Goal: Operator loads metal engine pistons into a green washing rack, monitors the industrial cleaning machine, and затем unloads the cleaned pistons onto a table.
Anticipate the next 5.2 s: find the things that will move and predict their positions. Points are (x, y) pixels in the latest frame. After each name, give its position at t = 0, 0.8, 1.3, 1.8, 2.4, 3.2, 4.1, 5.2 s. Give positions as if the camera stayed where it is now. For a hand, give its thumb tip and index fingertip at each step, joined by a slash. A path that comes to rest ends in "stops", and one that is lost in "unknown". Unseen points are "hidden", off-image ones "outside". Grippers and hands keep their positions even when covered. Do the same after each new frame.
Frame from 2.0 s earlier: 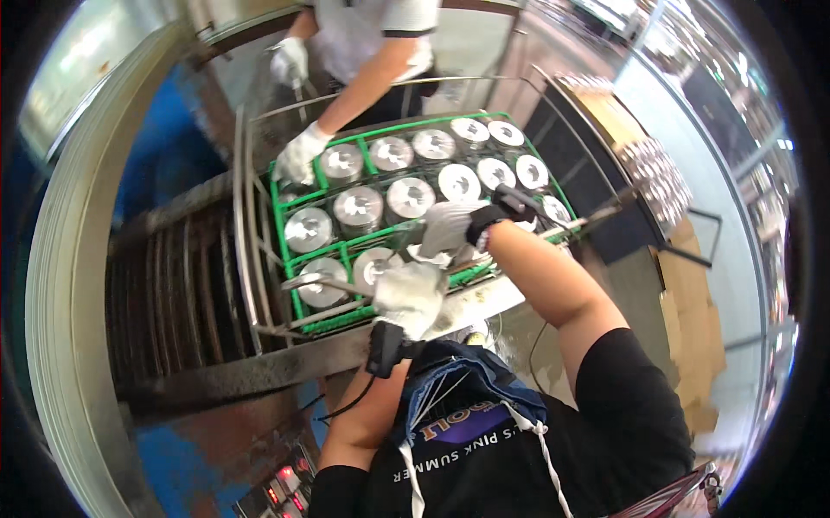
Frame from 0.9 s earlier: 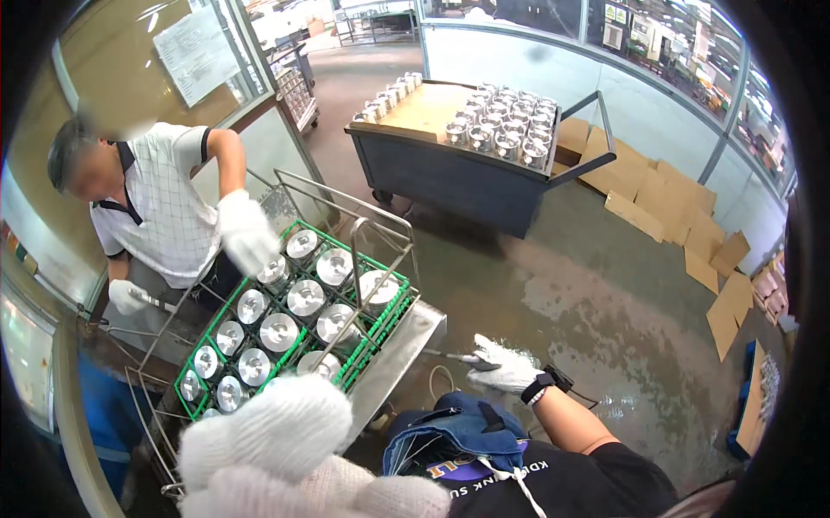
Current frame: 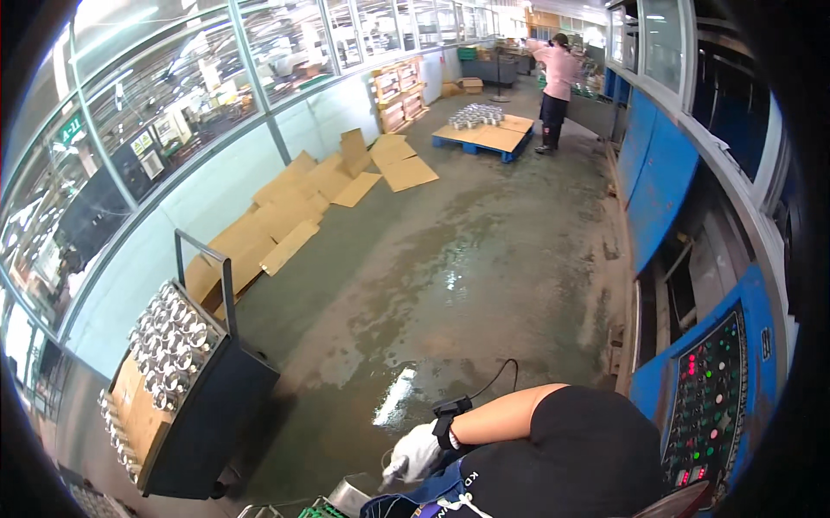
air blow gun: (393, 474) (402, 469) (379, 484) (366, 499) (389, 478) (368, 492) (385, 493) (394, 502)
right hand: (411, 479)/(398, 476) (420, 475)/(412, 474) (398, 491)/(384, 493) (387, 516)/(387, 510) (400, 492)/(395, 486) (371, 497)/(373, 491) (405, 496)/(389, 496) (412, 503)/(393, 504)

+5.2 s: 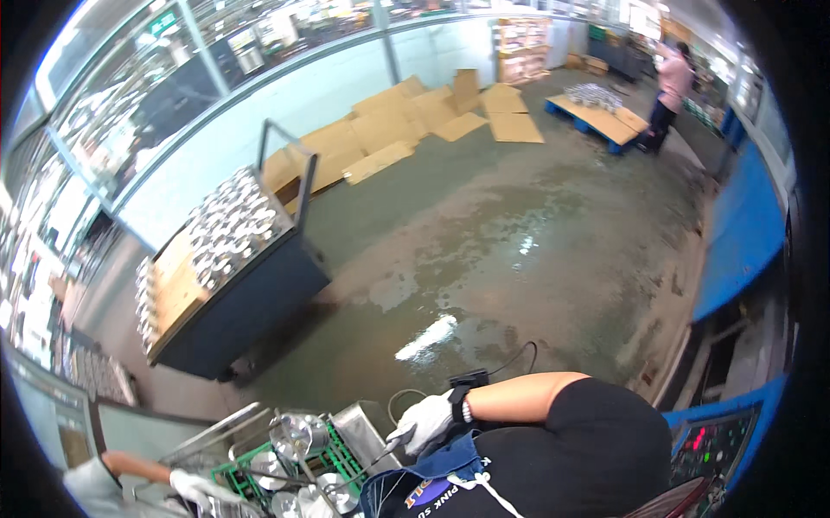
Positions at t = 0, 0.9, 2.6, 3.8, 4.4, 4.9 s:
air blow gun: (398, 442) (407, 442) (393, 423) (408, 451) (384, 433) (408, 451)
silver engine piston: hidden (288, 512) (314, 478) stops
left hand: (308, 486)/(290, 472) outside outside outside outside outside
right hand: (415, 449)/(395, 443) (413, 458)/(410, 454) (402, 438)/(405, 428) (425, 453)/(418, 449) (402, 444)/(396, 442) (417, 456)/(406, 451)

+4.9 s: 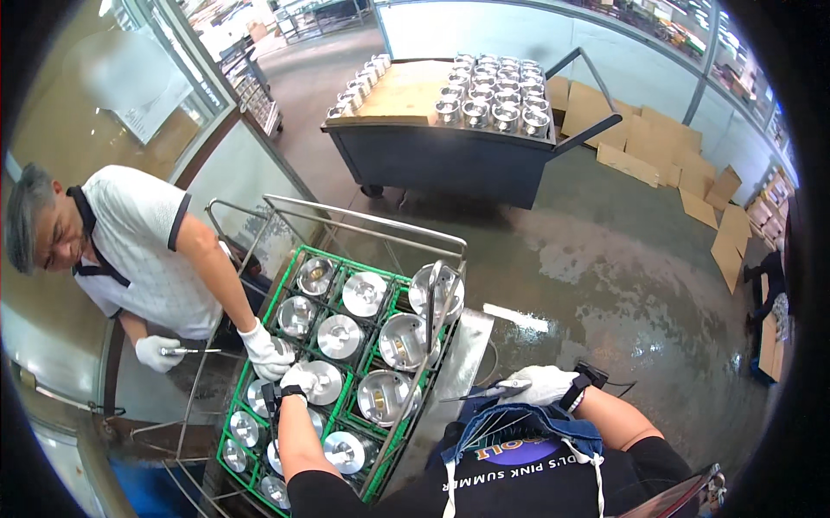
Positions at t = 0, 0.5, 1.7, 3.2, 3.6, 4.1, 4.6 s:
air blow gun: (499, 391) (498, 390) (464, 362) (492, 379) (482, 373) (497, 365) (364, 469)
silver engine piston: (319, 382) (310, 374) (342, 365) stops
left hand: (317, 375)/(317, 365) (290, 372)/(293, 357) (333, 374)/(325, 366) (350, 329)/(345, 325) (348, 328)/(337, 328) (313, 331)/(303, 319) (302, 466)/(262, 451)
right hand: (504, 402)/(496, 388) (493, 399)/(482, 386) (459, 384)/(464, 379) (493, 385)/(488, 383) (471, 389)/(474, 388) (486, 389)/(488, 378) (384, 483)/(352, 451)

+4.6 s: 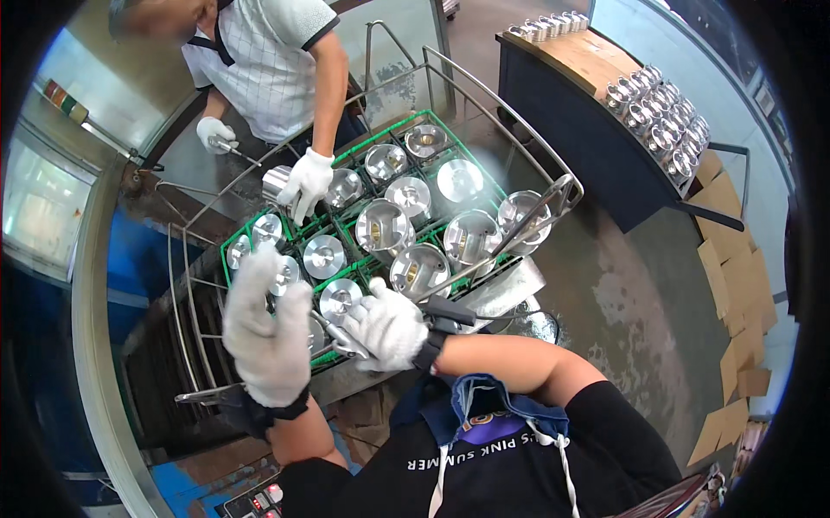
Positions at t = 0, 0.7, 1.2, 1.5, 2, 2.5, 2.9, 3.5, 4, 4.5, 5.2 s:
air blow gun: (342, 337) (321, 340) (306, 352) hidden hidden hidden hidden hidden hidden hidden hidden
silver engine piston: (420, 272) (408, 271) (385, 283) (428, 316) (618, 393) (634, 432) (677, 355) (698, 327) (692, 182) (645, 87) (596, 73)
silver engine piston: (384, 227) (384, 227) (384, 227) (384, 227) (381, 229) (463, 136) (713, 198) (680, 181) (646, 147) (596, 79) (566, 36)
left hand: (296, 295)/(264, 258) (352, 345)/(356, 329) (333, 343)/(333, 331) (365, 266)/(355, 255) (368, 208)/(377, 216) (463, 121)/(377, 29) (707, 210)/(675, 138) (671, 182)/(666, 170) (636, 151)/(630, 142) (590, 96)/(582, 92) (575, 58)/(569, 59)
right hand: (352, 362)/(343, 313) (396, 303)/(408, 280) (355, 284)/(378, 266) (425, 308)/(443, 307) (615, 385)/(605, 387) (633, 423)/(630, 428) (677, 351)/(677, 347) (692, 325)/(693, 325) (688, 187)/(684, 183) (648, 97)/(640, 93) (586, 91)/(588, 92)

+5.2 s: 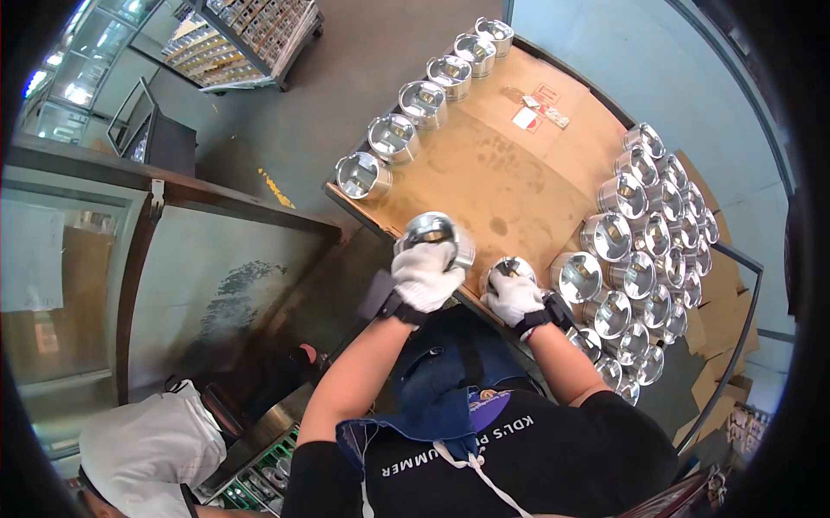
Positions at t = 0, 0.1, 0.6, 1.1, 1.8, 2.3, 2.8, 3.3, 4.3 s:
silver engine piston: outside outside outside outside outside (383, 517) outside outside (367, 276)
silver engine piston: outside outside outside outside outside outside outside outside (494, 197)
silver engine piston: (434, 243) (447, 237) (450, 255) hidden hidden hidden hidden (454, 260) (454, 260)
left hand: (460, 272)/(452, 257) (468, 264)/(460, 257) (473, 273)/(466, 263) (302, 480)/(301, 474) outside (385, 515)/(388, 514) outside/(382, 517) outside (387, 288)/(376, 285)
right hand: (488, 298)/(496, 284) (483, 308)/(493, 290) (479, 303)/(486, 293) (304, 445)/(283, 435) outside outside outside outside/(275, 512) (499, 203)/(498, 185)

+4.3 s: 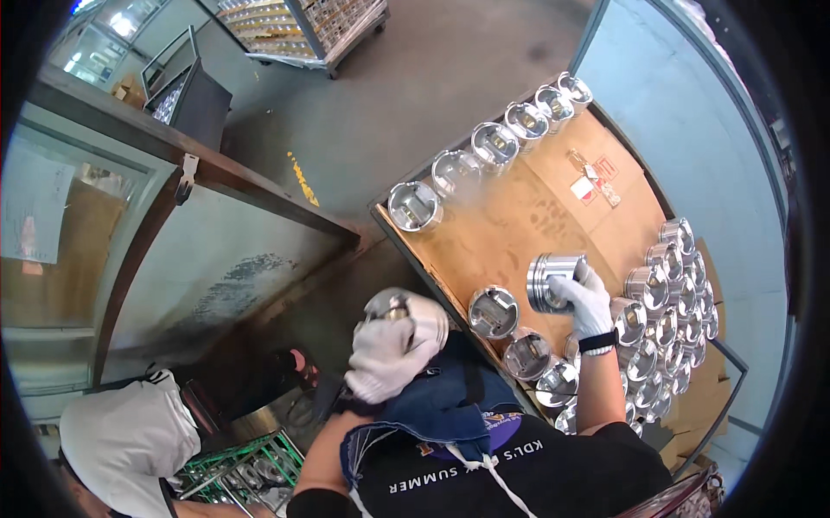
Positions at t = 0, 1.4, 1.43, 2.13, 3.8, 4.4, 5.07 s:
silver engine piston: (409, 324) (450, 261) stops
silver engine piston: (555, 282) (485, 214) stops
silver engine piston: (271, 508) (271, 508) (271, 508) (271, 508) (271, 502) outside (535, 327)
silver engine piston: hidden hidden hidden hidden outside outside (322, 379)
left hand: (429, 343)/(416, 336) (401, 331)/(392, 320) (386, 345)/(377, 337) outside (328, 516)/(327, 513) outside (332, 401)/(323, 368)
right hand: (552, 283)/(552, 262) (433, 249)/(440, 219) (417, 265)/(422, 235) outside (288, 501)/(284, 495) outside (521, 332)/(529, 320)

